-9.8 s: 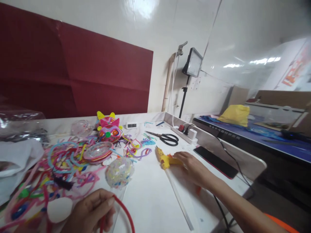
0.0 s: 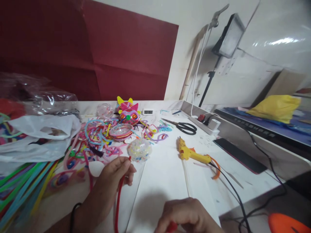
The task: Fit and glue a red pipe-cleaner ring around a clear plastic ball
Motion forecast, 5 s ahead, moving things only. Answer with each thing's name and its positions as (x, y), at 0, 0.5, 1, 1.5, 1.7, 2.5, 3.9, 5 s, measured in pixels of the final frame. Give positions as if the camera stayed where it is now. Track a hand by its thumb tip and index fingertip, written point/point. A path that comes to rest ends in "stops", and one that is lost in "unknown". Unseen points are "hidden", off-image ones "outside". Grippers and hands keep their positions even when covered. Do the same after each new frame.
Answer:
red pipe cleaner: (118, 207) (137, 210) (146, 197) (147, 200) (147, 201) (144, 201) (138, 199) (136, 201)
left hand: (133, 161)/(133, 172) (135, 161)/(132, 169) (138, 162)/(132, 170) (139, 165)/(134, 172) (139, 165)/(133, 173) (140, 166)/(135, 172) (140, 167)/(135, 174) (141, 168)/(134, 176)
right hand: outside (157, 164)/(156, 165) (146, 156)/(143, 162) (146, 162)/(141, 168) (146, 164)/(140, 169) (146, 162)/(143, 169) stops

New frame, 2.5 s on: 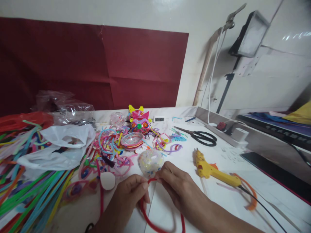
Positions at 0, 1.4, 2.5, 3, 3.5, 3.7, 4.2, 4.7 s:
red pipe cleaner: (158, 228) (151, 224) (149, 227) (158, 232) outside outside (148, 232) (146, 232)
left hand: (153, 182)/(147, 189) (152, 183)/(147, 191) (153, 185)/(146, 193) (154, 186)/(146, 191) (154, 188)/(149, 188) (154, 189)/(150, 187) stops
right hand: (160, 178)/(156, 187) (161, 180)/(157, 188) (160, 180)/(155, 188) (160, 181)/(155, 190) (160, 182)/(155, 190) (160, 182)/(155, 190) (161, 183)/(156, 193) (160, 185)/(156, 194)

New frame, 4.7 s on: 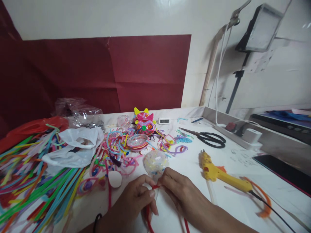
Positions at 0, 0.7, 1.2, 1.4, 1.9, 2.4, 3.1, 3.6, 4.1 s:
red pipe cleaner: (150, 228) (150, 228) (150, 228) (151, 229) outside outside (165, 200) (149, 170) (149, 166)
left hand: (157, 190)/(154, 190) (157, 189)/(154, 190) (158, 190)/(153, 192) (158, 189)/(153, 192) (158, 188)/(152, 194) (156, 186)/(151, 193) (148, 175)/(143, 181) (134, 162)/(131, 165) (133, 161)/(130, 163)
right hand: (164, 185)/(160, 193) (164, 185)/(159, 194) (163, 185)/(159, 195) (163, 186)/(161, 197) (162, 186)/(159, 196) (161, 187)/(158, 193) (166, 172)/(162, 177) (160, 182)/(170, 183) (163, 169)/(165, 169)

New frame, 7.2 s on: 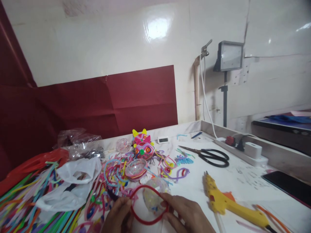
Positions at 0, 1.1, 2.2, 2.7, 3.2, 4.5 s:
red pipe cleaner: (148, 205) (151, 204) (153, 203) (153, 204) (154, 204) (151, 199)
right hand: (165, 213)/(157, 195) (165, 211)/(160, 196) (164, 200)/(160, 197) (164, 201)/(159, 197) (165, 200)/(160, 197) (166, 192)/(174, 201)

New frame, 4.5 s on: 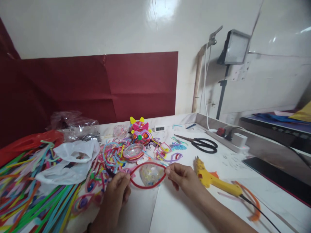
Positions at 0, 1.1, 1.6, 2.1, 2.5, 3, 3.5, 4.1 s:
red pipe cleaner: (148, 175) (144, 169) (162, 194) (168, 213) (157, 201) (155, 190) (160, 193) (156, 185)
clear plastic ball with confetti: (152, 173) hidden (158, 170) (158, 173) (156, 177) (153, 177) (151, 178) (151, 181)
left hand: (131, 174)/(129, 185) (126, 173)/(124, 180) (140, 179)/(136, 190) (144, 186)/(142, 197) (140, 179)/(143, 178) (139, 179)/(139, 172) (140, 181)/(139, 176) (139, 178)/(140, 173)

